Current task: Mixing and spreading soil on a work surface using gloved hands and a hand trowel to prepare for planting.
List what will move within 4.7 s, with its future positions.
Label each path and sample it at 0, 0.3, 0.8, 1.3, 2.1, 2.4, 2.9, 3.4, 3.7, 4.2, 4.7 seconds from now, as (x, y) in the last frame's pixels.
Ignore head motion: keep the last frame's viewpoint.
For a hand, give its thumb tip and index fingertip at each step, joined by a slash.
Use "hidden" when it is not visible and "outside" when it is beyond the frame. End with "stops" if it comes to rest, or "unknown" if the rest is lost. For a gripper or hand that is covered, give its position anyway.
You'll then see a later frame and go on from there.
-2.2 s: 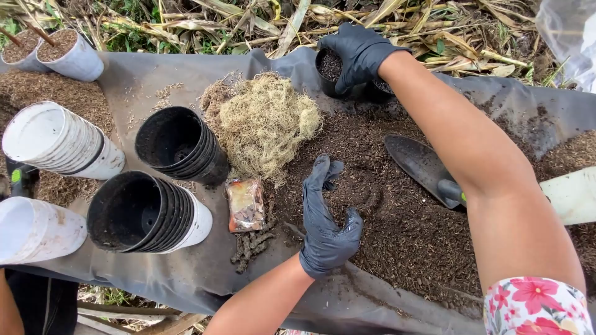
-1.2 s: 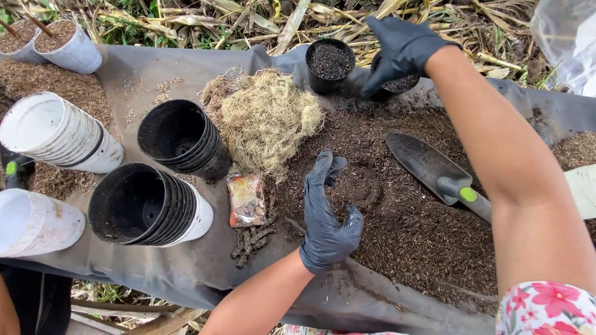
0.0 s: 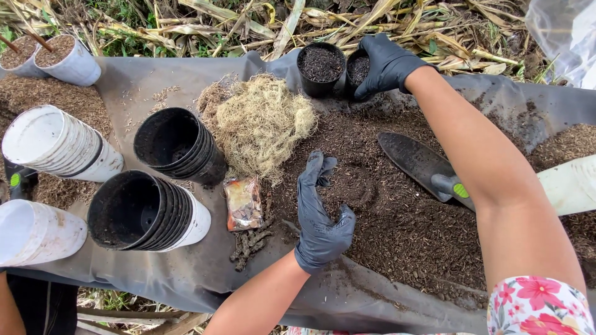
small black pot filled with soil: (365, 73) (366, 74) (368, 74) (386, 97) stops
metal hand trowel with green-accented handle: (432, 175) (432, 175) (432, 175) (432, 175) (462, 213) (439, 282) (422, 250) (461, 183) (423, 168) (471, 153) (468, 151)
left hand: (343, 207)/(320, 160) (344, 209)/(320, 160) (342, 206)/(317, 158) (337, 180)/(339, 166) (352, 163)/(353, 137) (365, 173)/(372, 151) (338, 162)/(354, 154) (387, 210)/(348, 141) (398, 194)/(374, 132) (384, 167)/(390, 155) (404, 172)/(406, 156)
right hand: (354, 98)/(359, 48) (353, 99)/(359, 48) (348, 98)/(364, 29) (466, 177)/(475, 155) (488, 249)/(507, 216) (490, 320)/(471, 285) (465, 252)/(459, 249) (474, 226)/(491, 196) (439, 223)/(454, 190) (482, 201)/(498, 179) (485, 202)/(498, 181)

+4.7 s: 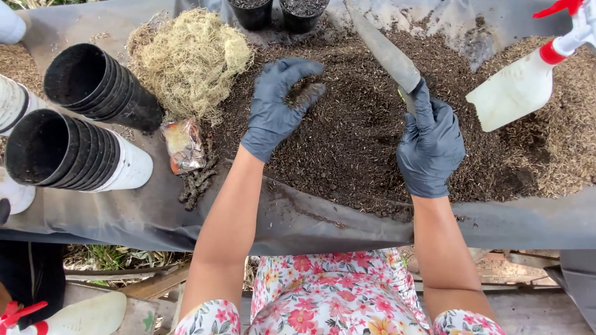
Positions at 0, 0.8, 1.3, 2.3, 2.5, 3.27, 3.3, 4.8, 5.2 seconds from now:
metal hand trowel with green-accented handle: (397, 65) (395, 67) (394, 66) (391, 65) (390, 68) (408, 54) (407, 53) (421, 52) (404, 30)
left hand: (324, 87)/(323, 70) (340, 109)/(341, 88) (341, 122)/(344, 97) (308, 126)/(274, 84) (313, 110)/(310, 88) (319, 74)/(314, 67) (319, 75)/(314, 70) (278, 83)/(277, 60) (278, 84)/(275, 61)
right hand: (414, 116)/(421, 91) (413, 112)/(420, 88) (413, 113)/(420, 88) (412, 113)/(417, 85) (411, 112)/(417, 87) (426, 108)/(438, 83) (426, 108)/(438, 83) (455, 95)/(457, 66) (427, 59)/(426, 21)

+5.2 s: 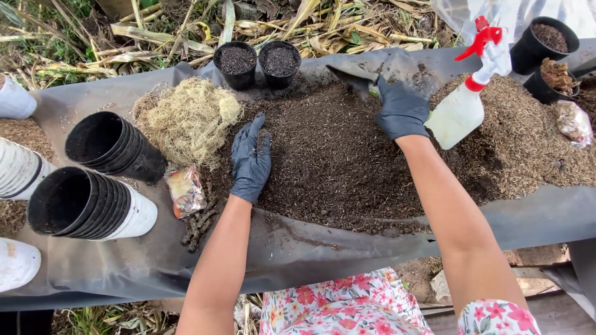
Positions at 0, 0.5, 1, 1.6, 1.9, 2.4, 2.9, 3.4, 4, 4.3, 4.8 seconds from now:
metal hand trowel with green-accented handle: (363, 80) (340, 96) (376, 97) (375, 98) (375, 99) (374, 108) (364, 188) (345, 176) (453, 165) (446, 174) (421, 102)
left hand: (267, 130)/(263, 112) (263, 134)/(263, 115) (321, 162)/(301, 114) (294, 119)/(309, 106) (280, 140)/(287, 118) (273, 140)/(277, 130) (240, 128)/(245, 114) (240, 132)/(252, 121) (263, 139)/(261, 119) (264, 139)/(259, 121) (268, 134)/(259, 119)
right hand: (386, 99)/(378, 72) (370, 114)/(363, 100) (403, 127)/(395, 101) (398, 129)/(393, 107) (398, 131)/(396, 107) (413, 135)/(403, 111) (407, 198)/(387, 185) (385, 169)/(363, 161) (465, 214)/(479, 184) (448, 217)/(468, 192) (440, 150)/(444, 121)

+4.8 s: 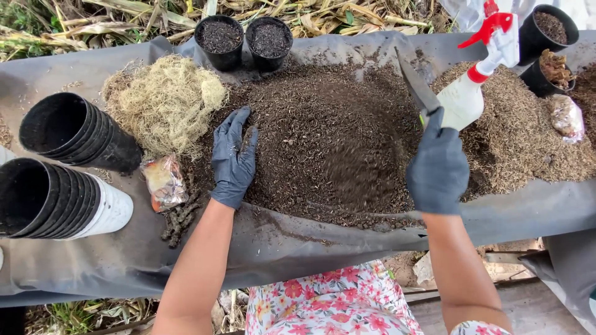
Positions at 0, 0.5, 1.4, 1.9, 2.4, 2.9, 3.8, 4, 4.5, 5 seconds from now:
metal hand trowel with green-accented handle: (422, 93) (412, 107) (403, 108) (380, 92) (333, 121) (348, 154) (391, 132) stops
left hand: (257, 123)/(247, 106) (262, 118)/(248, 105) (258, 120)/(249, 105) (251, 123)/(246, 107) (265, 131)/(266, 113) (208, 120)/(212, 97) (271, 169)/(228, 144) (291, 145)/(246, 117) (253, 133)/(220, 116) (245, 115)/(240, 97)
right hand: (439, 145)/(445, 115) (413, 149)/(425, 125) (410, 147)/(416, 134) (421, 142)/(407, 109) (371, 166)/(359, 136) (384, 189)/(375, 168) (404, 160)/(416, 147) (409, 159)/(418, 145) (409, 162)/(417, 145) (409, 164)/(417, 145)

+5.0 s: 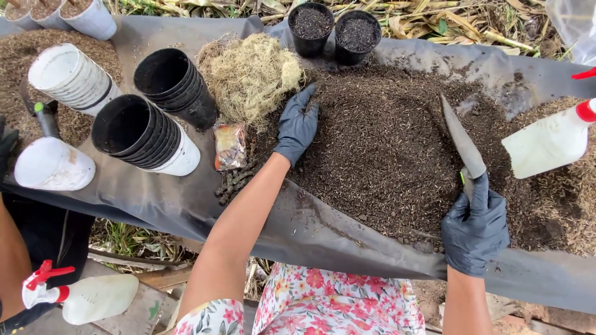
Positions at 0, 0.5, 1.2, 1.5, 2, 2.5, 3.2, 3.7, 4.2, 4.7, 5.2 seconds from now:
metal hand trowel with green-accented handle: (467, 151) (467, 152) (466, 152) (467, 152) (468, 152) (470, 153) (464, 155) (465, 156) (476, 154) (443, 103) (425, 82)
left hand: (313, 102)/(313, 84) (327, 64)/(330, 61) (281, 55)/(278, 41) (303, 72)/(297, 60) (330, 74)/(328, 76) (379, 90)/(384, 87) (375, 156)/(389, 140) (346, 148)/(360, 136) (342, 133)/(331, 87) (336, 132)/(321, 98) (332, 125)/(317, 97)
right hand: (472, 191)/(489, 173) (470, 191)/(487, 174) (470, 191)/(488, 175) (471, 193)/(490, 176) (471, 194)/(489, 176) (473, 194)/(491, 176) (468, 198)/(486, 177) (469, 197)/(486, 177) (489, 189)/(501, 167) (473, 135)/(475, 108) (455, 101)/(447, 93)

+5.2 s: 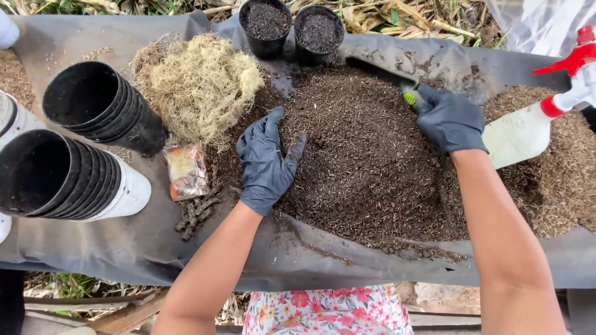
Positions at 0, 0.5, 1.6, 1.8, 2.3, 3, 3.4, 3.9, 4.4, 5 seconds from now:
metal hand trowel with green-accented handle: (391, 79) (393, 75) (418, 71) (443, 79) (428, 114) (412, 180) (410, 164) (411, 168) (428, 160) (364, 174)
left hand: (302, 136)/(282, 106) (282, 131)/(267, 99) (277, 127)/(268, 98) (280, 127)/(279, 104) (281, 127)/(283, 107) (275, 126)/(279, 111) (275, 126)/(279, 111) (283, 131)/(282, 112) (271, 127)/(282, 116) (287, 124)/(292, 99)
right hand: (422, 98)/(413, 89) (423, 87)/(424, 78) (443, 96)/(443, 74) (451, 132)/(464, 92) (467, 146)/(464, 123) (424, 221)/(440, 197) (426, 199)/(438, 179) (428, 201)/(438, 180) (438, 199)/(453, 172) (389, 214)/(401, 181)

